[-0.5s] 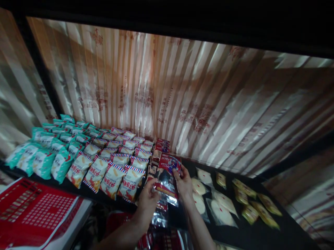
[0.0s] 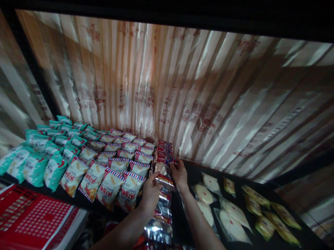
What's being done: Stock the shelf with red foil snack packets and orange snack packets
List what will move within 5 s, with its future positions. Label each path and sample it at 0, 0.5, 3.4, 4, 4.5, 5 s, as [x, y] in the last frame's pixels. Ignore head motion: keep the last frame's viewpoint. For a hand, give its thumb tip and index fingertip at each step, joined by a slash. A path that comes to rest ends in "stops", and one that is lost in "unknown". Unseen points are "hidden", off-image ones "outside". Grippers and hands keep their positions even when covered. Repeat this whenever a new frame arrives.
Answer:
red foil snack packet: [165, 170] [162, 167] [162, 162] stops
left hand: [161, 186]/[159, 173] [162, 182]/[157, 173] outside unknown
right hand: [171, 162]/[175, 158] [167, 162]/[168, 158] outside outside outside outside

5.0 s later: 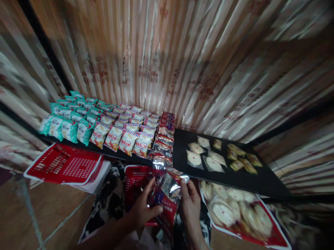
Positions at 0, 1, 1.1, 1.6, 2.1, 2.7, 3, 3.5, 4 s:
red foil snack packet: [167, 193] [157, 181] [169, 174] [171, 190] [175, 184] [173, 153] [169, 142] [165, 142] [165, 141]
left hand: [160, 208]/[153, 180] [156, 177]/[159, 171] [161, 177]/[160, 167] [169, 198]/[169, 193] [171, 183]/[173, 182] [166, 160]/[161, 149] [164, 147]/[160, 139] [160, 149]/[160, 142] [159, 150]/[160, 143]
right hand: [182, 180]/[179, 178] [179, 198]/[174, 189] [171, 204]/[165, 195] [156, 217]/[149, 211] [184, 192]/[182, 186] [182, 149]/[187, 146] [177, 136]/[179, 133] [173, 136]/[173, 134] [162, 135]/[166, 129]

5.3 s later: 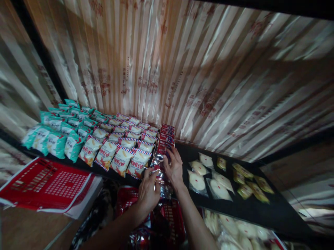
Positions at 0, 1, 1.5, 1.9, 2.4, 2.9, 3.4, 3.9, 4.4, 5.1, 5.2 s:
red foil snack packet: hidden [141, 218] [137, 222] [148, 232] outside [187, 224] [187, 189] [191, 174] [183, 164] [173, 159] [172, 158]
left hand: [155, 182]/[159, 173] [130, 238]/[135, 235] unknown
right hand: [166, 156]/[167, 150] [150, 207]/[150, 205] [145, 213]/[141, 212] [157, 235]/[152, 240] [188, 230]/[187, 215] [193, 241]/[190, 225] [192, 198]/[192, 193] [194, 179]/[195, 177] [188, 167]/[192, 162] [177, 163]/[180, 158] [176, 162]/[179, 156]

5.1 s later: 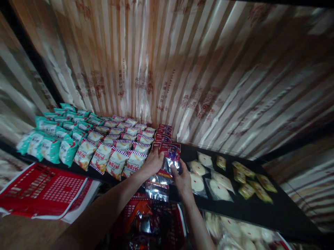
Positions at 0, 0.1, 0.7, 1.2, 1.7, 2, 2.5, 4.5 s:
red foil snack packet: [169, 160] [168, 159] [164, 156] [161, 155] [162, 155] [162, 155] [161, 155] [161, 159]
left hand: [161, 152]/[161, 149] [162, 153]/[159, 146] [162, 159]/[158, 149] [160, 162]/[158, 153] stops
right hand: [172, 165]/[177, 159] [171, 163]/[176, 157] [167, 160]/[172, 153] [166, 162]/[168, 155] [166, 162]/[168, 155] [165, 161]/[167, 155] [165, 161]/[167, 156] [147, 235]/[141, 239]

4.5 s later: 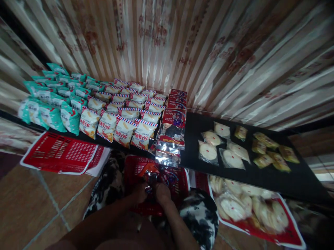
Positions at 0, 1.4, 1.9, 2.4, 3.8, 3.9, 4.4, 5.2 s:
red foil snack packet: [151, 186] [195, 164] [200, 101] [183, 96] [179, 98] [179, 98] [181, 98] [179, 100]
right hand: [157, 189]/[152, 191] [205, 172]/[204, 156] [207, 100]/[210, 96] [190, 93]/[189, 93] [185, 100]/[184, 101] [185, 101]/[184, 101] [190, 100]/[187, 100] [170, 185]/[167, 177]

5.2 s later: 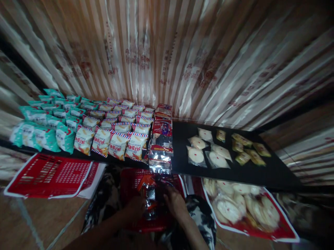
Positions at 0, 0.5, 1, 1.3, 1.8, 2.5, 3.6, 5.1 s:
red foil snack packet: hidden [159, 198] [160, 197] [163, 197] [175, 225] [182, 176] [165, 112] [164, 110]
right hand: [166, 193]/[163, 186] [169, 186]/[166, 188] [169, 197]/[164, 199] [167, 196]/[168, 202] [182, 203]/[177, 194] [195, 178]/[190, 164] [170, 108]/[170, 104] [160, 110]/[162, 107]

